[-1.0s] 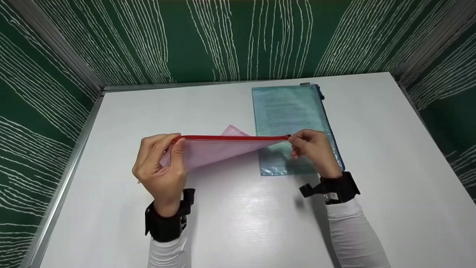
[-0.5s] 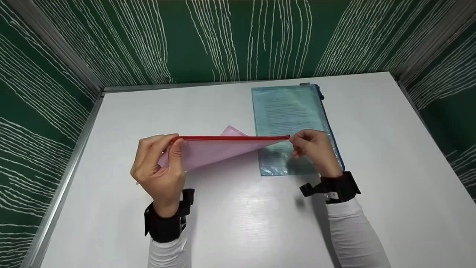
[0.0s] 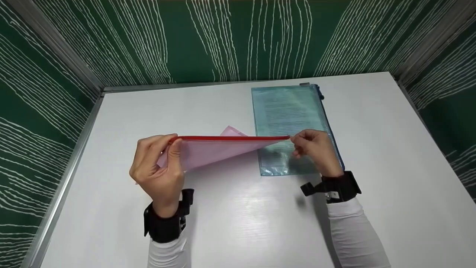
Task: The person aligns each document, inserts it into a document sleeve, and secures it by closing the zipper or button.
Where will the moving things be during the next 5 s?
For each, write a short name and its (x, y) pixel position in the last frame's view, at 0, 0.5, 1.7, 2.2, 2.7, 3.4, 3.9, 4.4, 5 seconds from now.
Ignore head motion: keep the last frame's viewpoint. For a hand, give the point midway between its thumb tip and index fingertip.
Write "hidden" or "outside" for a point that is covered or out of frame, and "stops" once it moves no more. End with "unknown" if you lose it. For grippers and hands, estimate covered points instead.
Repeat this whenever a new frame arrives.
pink document sleeve with red zipper: (214, 150) (214, 150) (215, 150) (216, 150) (225, 150) (240, 149) (249, 149) (261, 141) (266, 132)
left hand: (188, 134) (188, 134) (191, 134) (194, 135) (220, 148) (276, 175) (293, 183) (289, 181) (231, 145)
right hand: (301, 139) (302, 139) (300, 134) (276, 149) (269, 147) (278, 138) (284, 143) (294, 137) (307, 127)

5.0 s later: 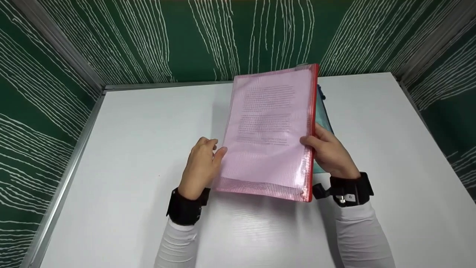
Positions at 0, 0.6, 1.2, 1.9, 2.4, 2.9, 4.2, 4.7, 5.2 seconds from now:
pink document sleeve with red zipper: (268, 132) (269, 131) (251, 123) (229, 124) (222, 124) (219, 127) (218, 132) stops
left hand: (232, 145) (228, 149) (217, 138) (200, 133) (194, 134) (192, 135) (193, 141) (192, 145) (191, 148)
right hand: (308, 127) (310, 122) (299, 124) (280, 138) (272, 143) (269, 143) (265, 150) (265, 152) (263, 155)

